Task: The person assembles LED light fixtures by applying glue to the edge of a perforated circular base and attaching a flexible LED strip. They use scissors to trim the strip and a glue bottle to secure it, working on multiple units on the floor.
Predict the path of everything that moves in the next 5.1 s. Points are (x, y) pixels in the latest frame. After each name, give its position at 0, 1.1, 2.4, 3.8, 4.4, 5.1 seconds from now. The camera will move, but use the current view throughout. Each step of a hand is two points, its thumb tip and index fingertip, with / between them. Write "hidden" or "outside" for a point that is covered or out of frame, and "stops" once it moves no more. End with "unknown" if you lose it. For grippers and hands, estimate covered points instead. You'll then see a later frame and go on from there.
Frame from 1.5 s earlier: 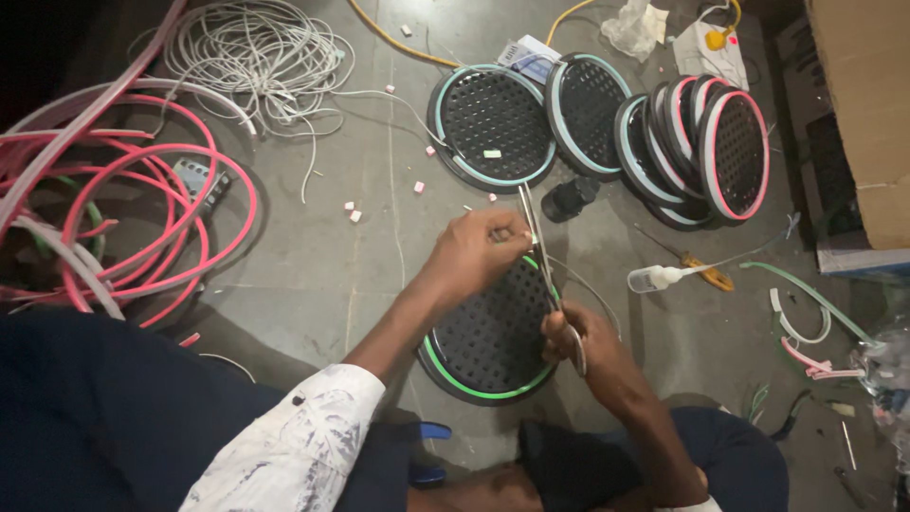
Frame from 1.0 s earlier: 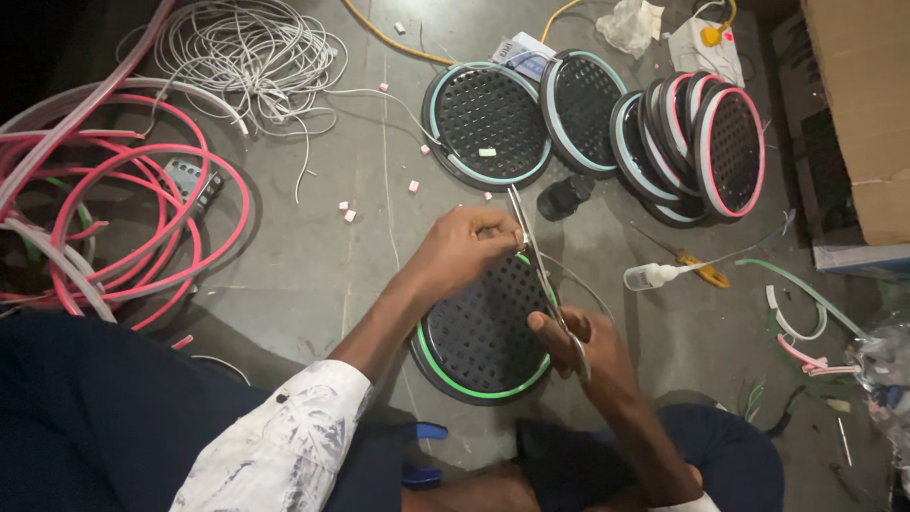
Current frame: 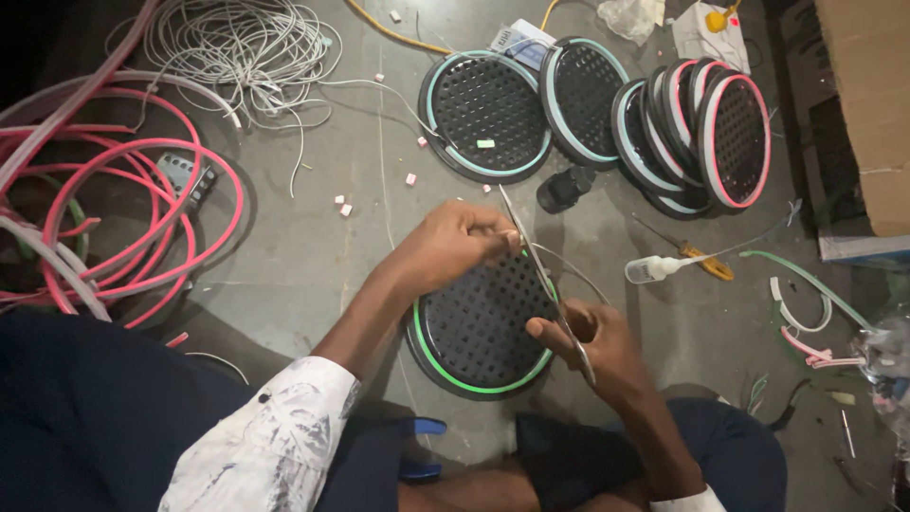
metal scissors: (546, 283) (546, 284) (549, 284) (702, 323) (675, 329) (675, 329)
left hand: (511, 241)/(511, 253) (511, 247)/(517, 256) (517, 252)/(517, 257) (471, 245)/(498, 233) (444, 246)/(448, 232) (437, 246)/(461, 230)
right hand: (535, 328)/(569, 349) (539, 333)/(565, 347) (546, 325)/(569, 346) (684, 356)/(711, 380) (573, 280)/(576, 267) (528, 251)/(512, 238)

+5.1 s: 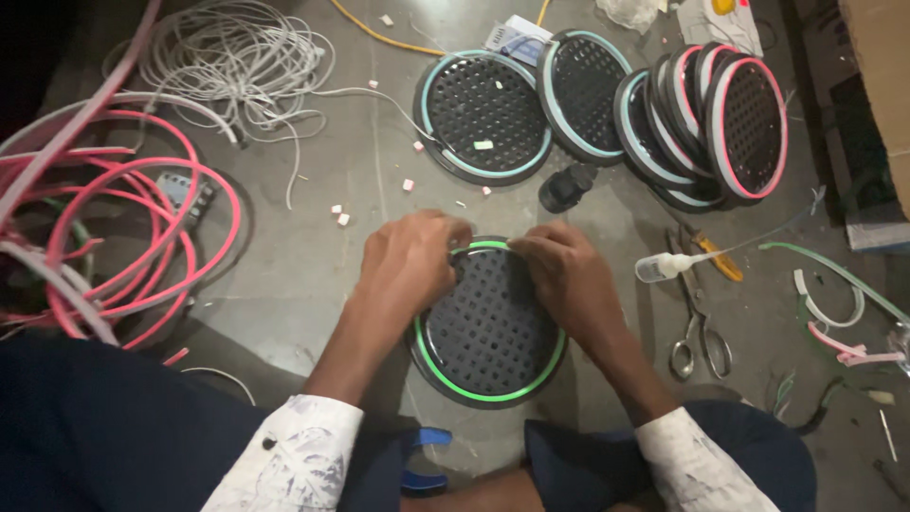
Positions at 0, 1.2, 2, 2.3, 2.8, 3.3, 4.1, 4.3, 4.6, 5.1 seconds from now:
glue bottle with long nozzle: (665, 266) (681, 253) (563, 269) (553, 267) (551, 260) (550, 259) (589, 266) (591, 263) (596, 264) (614, 266)
left hand: (439, 256)/(462, 240) (437, 270)/(463, 237) (431, 257)/(456, 237) (431, 263)/(457, 240) (433, 257)/(458, 238) (432, 264)/(457, 240) (435, 257)/(458, 236) (433, 259)/(458, 237) (439, 263)/(459, 240) (459, 241)/(477, 230)
right hand: (532, 257)/(515, 245) (663, 254)/(668, 248) (583, 287)/(571, 252) (577, 284)/(553, 244) (575, 271)/(559, 242) (581, 270)/(558, 241) (600, 280)/(598, 250) (603, 278)/(601, 252) (601, 275)/(606, 245) (626, 282)/(618, 251)

